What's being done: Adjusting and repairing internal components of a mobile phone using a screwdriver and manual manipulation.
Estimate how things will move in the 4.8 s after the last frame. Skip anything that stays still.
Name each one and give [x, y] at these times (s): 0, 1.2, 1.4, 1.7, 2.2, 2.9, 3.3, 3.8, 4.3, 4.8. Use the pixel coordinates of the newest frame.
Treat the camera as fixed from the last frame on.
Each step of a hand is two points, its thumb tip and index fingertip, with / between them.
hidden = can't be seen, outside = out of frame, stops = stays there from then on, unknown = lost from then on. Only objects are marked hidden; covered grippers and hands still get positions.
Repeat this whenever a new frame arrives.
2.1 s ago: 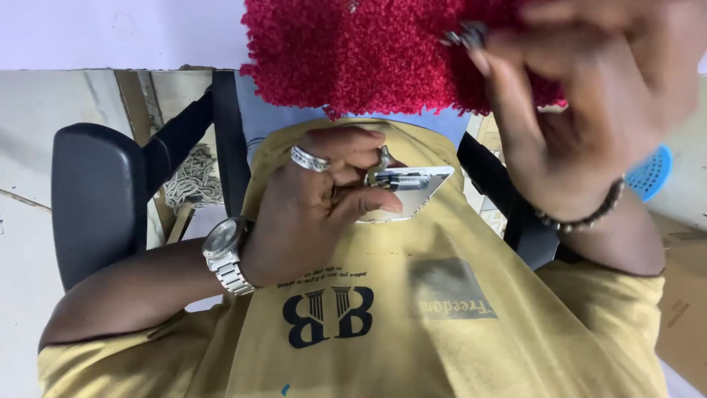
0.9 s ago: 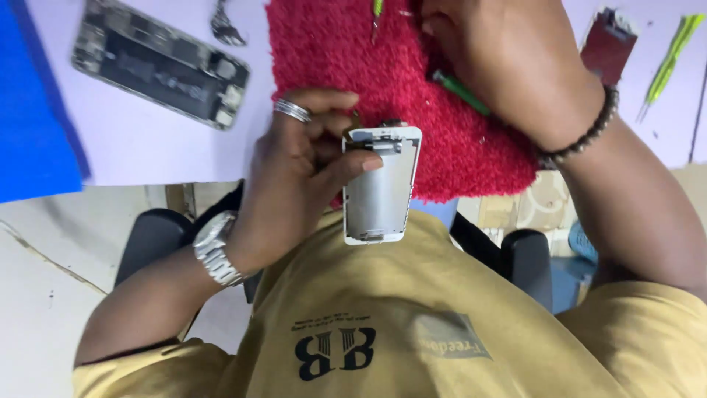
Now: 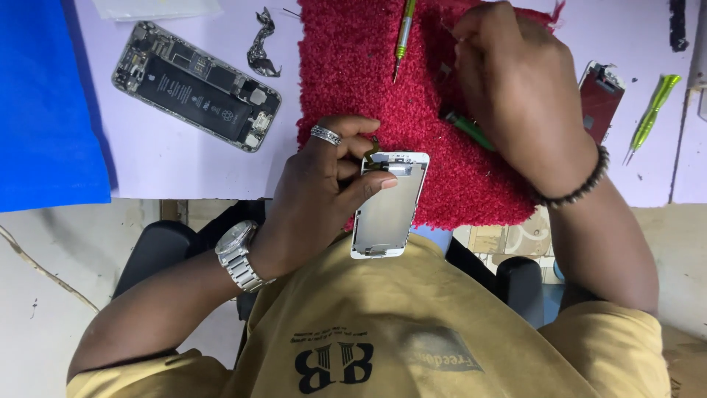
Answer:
thin metal pin tool: [451, 31] [414, 155] [414, 155] [417, 153] [416, 154] [415, 154] [415, 158] stops
right hand: [465, 57]/[466, 32] [448, 153]/[423, 148] [455, 139]/[421, 148] [458, 141]/[424, 148] [422, 161]/[420, 155] [447, 146]/[422, 150] [442, 158]/[421, 154] [432, 153]/[417, 155] [446, 146]/[420, 156] [461, 150]/[424, 156]

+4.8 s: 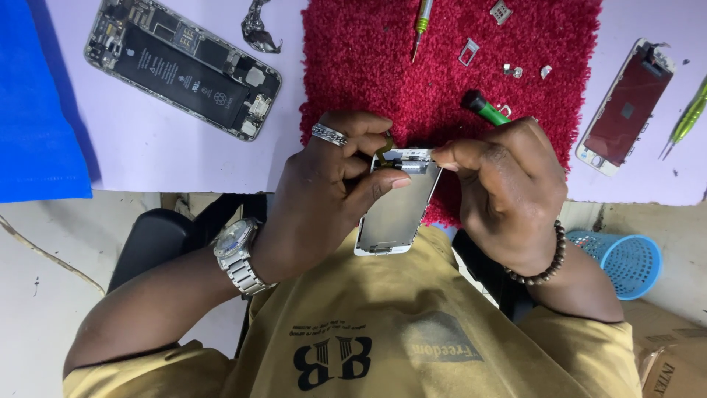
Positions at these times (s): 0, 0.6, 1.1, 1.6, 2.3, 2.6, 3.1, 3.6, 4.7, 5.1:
thin metal pin tool: [431, 157] [430, 157] [432, 158] [433, 157] [429, 159] [429, 159] [430, 159] [430, 162] [438, 153] [512, 61]
right hand: [486, 146]/[443, 152] [481, 145]/[441, 151] [484, 146]/[444, 153] [478, 142]/[446, 151] [460, 148]/[442, 156] [475, 144]/[444, 154] [474, 146]/[444, 155] [470, 146]/[443, 158] [467, 138]/[453, 150] [544, 57]/[532, 67]

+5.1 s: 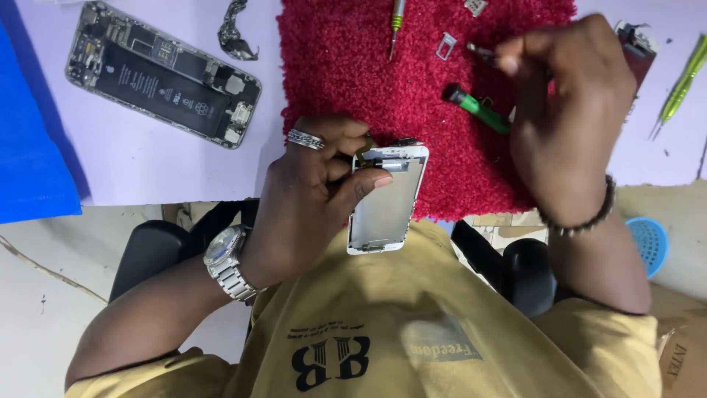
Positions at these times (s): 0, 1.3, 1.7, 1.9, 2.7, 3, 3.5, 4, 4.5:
white phone screen assembly: [387, 200] [372, 237] [370, 236] [368, 236] [364, 236] [364, 236] [363, 236] [364, 235] [374, 227]
small black and silver flex cable: [408, 142] [403, 151] [402, 151] [398, 149] [381, 209] [380, 209] [378, 207] [377, 208] [381, 227]
thin metal pin tool: [486, 53] [509, 55] stops
left hand: [381, 180]/[359, 133] [369, 226]/[357, 180] [372, 224]/[357, 178] [372, 221]/[354, 174] [372, 220]/[356, 175] [371, 221]/[359, 176] [369, 219]/[355, 175] [368, 216]/[357, 178] [379, 246]/[384, 208]
right hand: [518, 46]/[507, 57] [415, 155]/[426, 134] [413, 151]/[425, 146] [410, 149]/[420, 144] [401, 206]/[398, 195] [397, 204]/[407, 201] [388, 202]/[402, 196] [392, 209]/[397, 194] [416, 242]/[404, 216]

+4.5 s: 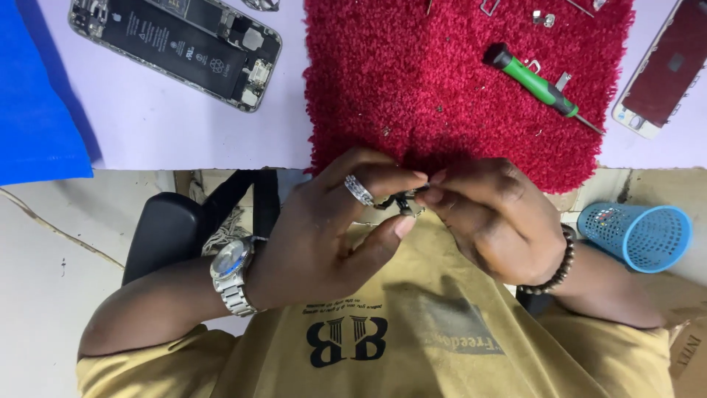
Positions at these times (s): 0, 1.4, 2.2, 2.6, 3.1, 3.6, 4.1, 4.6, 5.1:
white phone screen assembly: [400, 199] [403, 201] [418, 237] [424, 210] [429, 234] [421, 227] [401, 211] [411, 236] [414, 228]
small black and silver flex cable: [405, 200] [405, 202] [434, 258] [435, 213] [439, 236] [431, 231] [420, 201] [425, 189] [429, 192]
left hand: [406, 219]/[413, 178] [404, 204]/[405, 184] [411, 259]/[410, 238] [415, 217]/[410, 172] [406, 234]/[423, 216] [430, 270]/[419, 219] [411, 209]/[392, 167] [408, 183]/[378, 128] [411, 192]/[376, 133]
right hand: [443, 216]/[432, 188] [434, 210]/[432, 199] [464, 264]/[468, 258] [468, 221]/[480, 219] [461, 245]/[485, 241] [463, 210]/[478, 221] [449, 214]/[451, 197] [464, 186]/[467, 173] [469, 193]/[469, 170]

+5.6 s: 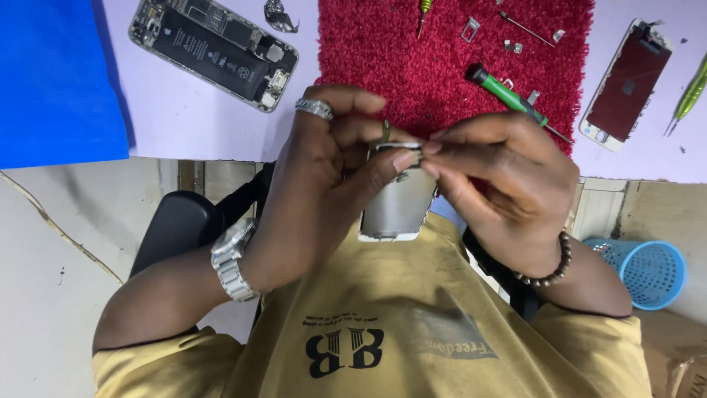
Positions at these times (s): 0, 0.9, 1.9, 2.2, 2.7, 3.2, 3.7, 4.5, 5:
white phone screen assembly: [398, 192] [387, 165] [378, 159] [377, 160] [377, 159] [378, 162] [386, 176] [397, 164] [413, 207]
small black and silver flex cable: [407, 161] [397, 110] [389, 110] [387, 112] [380, 112] [378, 112] [394, 124] [411, 149] [422, 211]
left hand: [406, 161]/[379, 108] [389, 95]/[387, 87] [378, 88]/[372, 92] [382, 89]/[369, 97] [360, 110]/[360, 103] [382, 122]/[381, 106] [389, 149]/[380, 95] [409, 165]/[389, 124] [412, 215]/[414, 192]
right hand: [429, 160]/[430, 153] [409, 115]/[414, 114] [400, 126]/[409, 117] [395, 127]/[409, 120] [396, 120]/[391, 103] [394, 128]/[390, 101] [402, 151]/[397, 83] [414, 164]/[458, 129] [430, 214]/[488, 215]

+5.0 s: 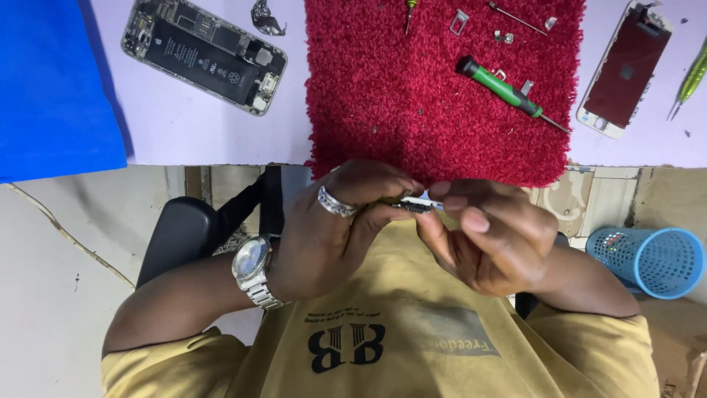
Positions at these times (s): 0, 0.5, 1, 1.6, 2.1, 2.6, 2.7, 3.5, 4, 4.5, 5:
white phone screen assembly: [404, 203] [405, 206] [402, 203] [395, 196] [398, 197] [394, 197] [389, 199] [384, 197] [383, 196] stops
small black and silver flex cable: [413, 207] [414, 209] [416, 204] [408, 183] [404, 190] [402, 177] [400, 175] [399, 168] stops
left hand: [402, 211]/[404, 188] [400, 214]/[400, 191] [404, 212]/[407, 190] [397, 188]/[391, 162] [401, 198]/[397, 177] [397, 181]/[390, 165] [395, 172]/[385, 155] [392, 160]/[383, 152] stops
right hand: [423, 210]/[476, 208] [423, 220]/[474, 208] [432, 209]/[447, 194] [417, 198]/[434, 174] [425, 199]/[434, 183] [422, 188]/[428, 168] [427, 186]/[429, 159] [420, 169]/[421, 154] [422, 158]/[429, 161] [423, 159]/[429, 164] [418, 159]/[423, 166]

